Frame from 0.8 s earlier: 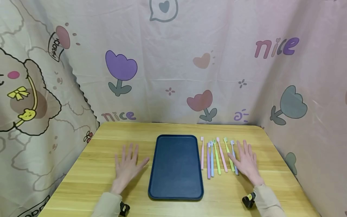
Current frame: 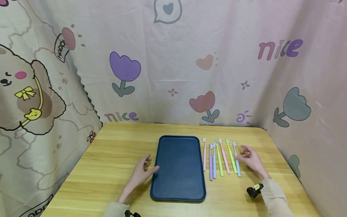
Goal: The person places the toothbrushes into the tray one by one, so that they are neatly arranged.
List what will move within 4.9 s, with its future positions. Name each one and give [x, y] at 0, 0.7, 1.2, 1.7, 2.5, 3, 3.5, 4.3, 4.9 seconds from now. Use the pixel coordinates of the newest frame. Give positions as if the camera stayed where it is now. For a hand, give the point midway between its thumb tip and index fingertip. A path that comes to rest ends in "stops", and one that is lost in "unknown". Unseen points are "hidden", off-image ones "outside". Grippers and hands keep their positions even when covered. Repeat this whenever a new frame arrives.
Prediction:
light blue toothbrush: [237, 160] [237, 160] [237, 159] [237, 159] [239, 159] [239, 159] [239, 157] [211, 158] [189, 159]
left hand: [149, 163] [151, 173] stops
right hand: [237, 153] [236, 155] [234, 157] [235, 157] [235, 157] [236, 157] [235, 155] [207, 155] [184, 159]

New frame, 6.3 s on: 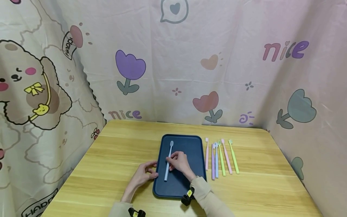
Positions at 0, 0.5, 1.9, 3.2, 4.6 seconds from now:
right hand: [164, 161] [162, 161] [160, 164] [179, 158] [232, 159]

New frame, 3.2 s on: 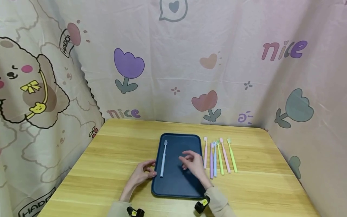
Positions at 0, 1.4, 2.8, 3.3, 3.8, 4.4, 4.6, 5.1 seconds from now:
lime green toothbrush: [232, 156] [231, 156] [227, 156] [210, 158] [192, 160] [179, 160] [176, 160] [171, 160]
right hand: [178, 157] [230, 158] [224, 159] [207, 161] [188, 163] [174, 163] [170, 163] [166, 163]

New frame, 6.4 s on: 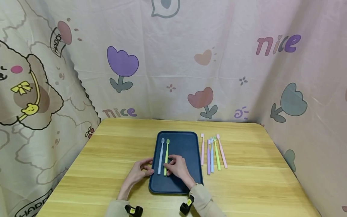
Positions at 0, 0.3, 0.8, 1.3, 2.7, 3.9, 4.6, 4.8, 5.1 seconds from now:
right hand: [161, 162] [161, 161] [161, 161] [161, 161] [173, 158] [222, 152] [221, 155] stops

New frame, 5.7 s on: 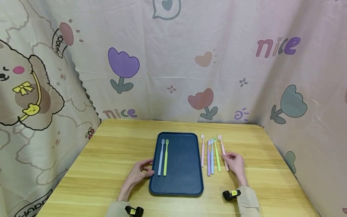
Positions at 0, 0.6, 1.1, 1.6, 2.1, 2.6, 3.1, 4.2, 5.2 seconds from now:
pink toothbrush: [224, 153] [224, 153] [219, 153] [211, 153] [192, 156] [180, 158] [175, 158] [172, 159] [172, 159]
right hand: [221, 157] [221, 158] [216, 159] [207, 158] [188, 160] [176, 162] [171, 161] [168, 162] [168, 164]

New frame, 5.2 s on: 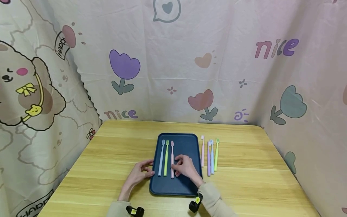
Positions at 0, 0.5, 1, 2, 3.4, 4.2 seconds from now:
right hand: [169, 164] [167, 164] [167, 164] [166, 163] [166, 163] [192, 154]

